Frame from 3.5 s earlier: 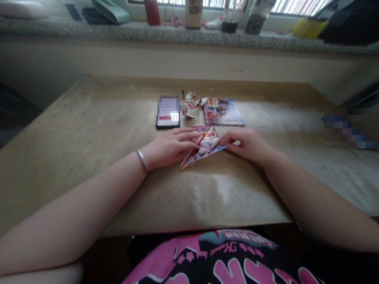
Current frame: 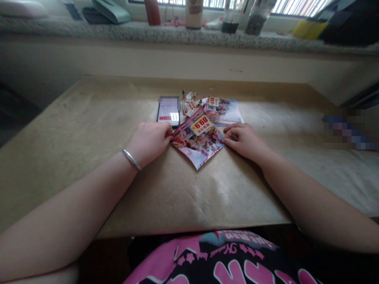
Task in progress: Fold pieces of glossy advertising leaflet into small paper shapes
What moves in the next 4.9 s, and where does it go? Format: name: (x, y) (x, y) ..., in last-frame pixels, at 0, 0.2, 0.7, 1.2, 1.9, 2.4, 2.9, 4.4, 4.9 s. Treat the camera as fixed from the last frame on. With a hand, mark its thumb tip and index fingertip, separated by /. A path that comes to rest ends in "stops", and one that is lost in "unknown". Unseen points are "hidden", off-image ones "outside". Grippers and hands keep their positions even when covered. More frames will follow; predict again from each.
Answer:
left hand: (172, 137)/(169, 137) (174, 137)/(172, 132) (189, 158)/(195, 146) (190, 153)/(190, 154) (189, 156)/(190, 151) (193, 144)/(185, 156) (187, 146)/(182, 149) (188, 148)/(188, 146) (189, 150)/(191, 147)
right hand: (223, 140)/(226, 142) (222, 140)/(226, 138) (223, 145)/(217, 143) (219, 148)/(215, 149) (219, 149)/(218, 152) (215, 152)/(213, 155) (213, 150)/(208, 149) (215, 151)/(207, 149) (215, 146)/(208, 144)

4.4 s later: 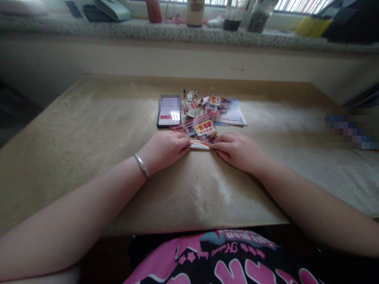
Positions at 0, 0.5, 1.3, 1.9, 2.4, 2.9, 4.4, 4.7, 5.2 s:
left hand: (190, 148)/(189, 146) (191, 149)/(192, 146) (192, 148)/(192, 145) (193, 148)/(191, 145) (193, 147)/(192, 144) (196, 149)/(195, 143) (199, 153)/(200, 144) stops
right hand: (216, 150)/(208, 148) (217, 145)/(209, 144) (216, 144)/(207, 142) (216, 145)/(208, 143) (216, 145)/(208, 143) (217, 144)/(209, 143) (221, 145)/(212, 144) (222, 143)/(213, 144) (222, 143)/(215, 144)

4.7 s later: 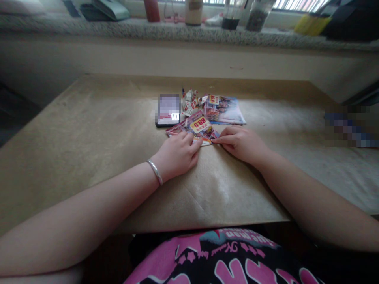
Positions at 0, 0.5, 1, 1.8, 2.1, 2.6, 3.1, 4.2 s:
left hand: (198, 153)/(200, 142) (199, 152)/(201, 142) (198, 154)/(203, 142) (199, 154)/(203, 143) (198, 154)/(203, 143) (198, 154)/(203, 143) (199, 155)/(202, 143) (191, 158)/(198, 148)
right hand: (221, 142)/(212, 143) (221, 142)/(214, 143) (219, 144)/(211, 145) (232, 143)/(227, 145) (234, 141)/(228, 144) (221, 145)/(213, 146) (217, 147)/(206, 147) (221, 148)/(213, 146)

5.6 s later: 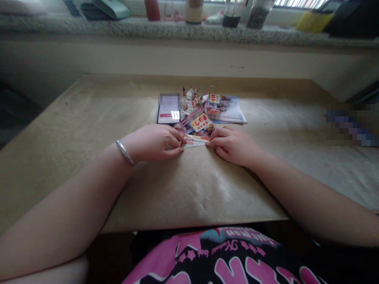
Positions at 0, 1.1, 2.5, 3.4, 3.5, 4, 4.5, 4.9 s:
glossy leaflet square with yellow price label: (197, 130) (198, 130) (210, 143) (206, 149) (206, 143) (206, 137) stops
left hand: (183, 150)/(182, 155) (183, 148)/(183, 150) (188, 149)/(190, 150) (189, 143)/(196, 137) (190, 144)/(195, 138) (195, 155)/(198, 147) (190, 147)/(187, 146) (189, 147)/(190, 145)
right hand: (217, 147)/(208, 148) (230, 140)/(224, 144) (227, 132)/(218, 122) (220, 145)/(219, 145) (221, 140)/(220, 140) (220, 140)/(223, 143) (216, 158)/(210, 146) (215, 154)/(212, 154)

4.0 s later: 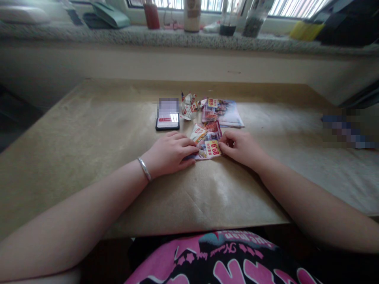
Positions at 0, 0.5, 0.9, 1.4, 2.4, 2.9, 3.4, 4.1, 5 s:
glossy leaflet square with yellow price label: (206, 142) (209, 141) (208, 142) (212, 141) (218, 142) (214, 141) (210, 142) stops
left hand: (196, 160)/(198, 152) (191, 152)/(188, 151) (190, 152)/(191, 150) (191, 154)/(197, 150) (191, 156)/(204, 149) (193, 158)/(205, 152) (192, 157)/(205, 153) (193, 156)/(199, 152) (192, 156)/(199, 152)
right hand: (220, 145)/(223, 148) (216, 163)/(210, 151) (216, 159)/(213, 158) (221, 145)/(222, 151) (226, 144)/(229, 146) (218, 142)/(218, 139) (210, 146)/(214, 149) (209, 144)/(211, 144) (206, 146)/(211, 147)

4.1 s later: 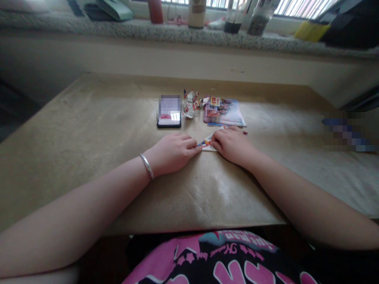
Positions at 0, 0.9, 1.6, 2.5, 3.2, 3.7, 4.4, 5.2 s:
left hand: (194, 154)/(201, 150) (193, 154)/(200, 150) (195, 153)/(198, 151) (185, 156)/(194, 154) (183, 150)/(189, 153) (196, 157)/(201, 153) (199, 157)/(207, 151) (200, 157)/(209, 150)
right hand: (210, 142)/(213, 143) (208, 144)/(212, 145) (208, 144)/(212, 145) (207, 144)/(212, 146) (208, 144)/(213, 146) (211, 145)/(214, 145) (217, 142)/(219, 143) (215, 151)/(210, 154)

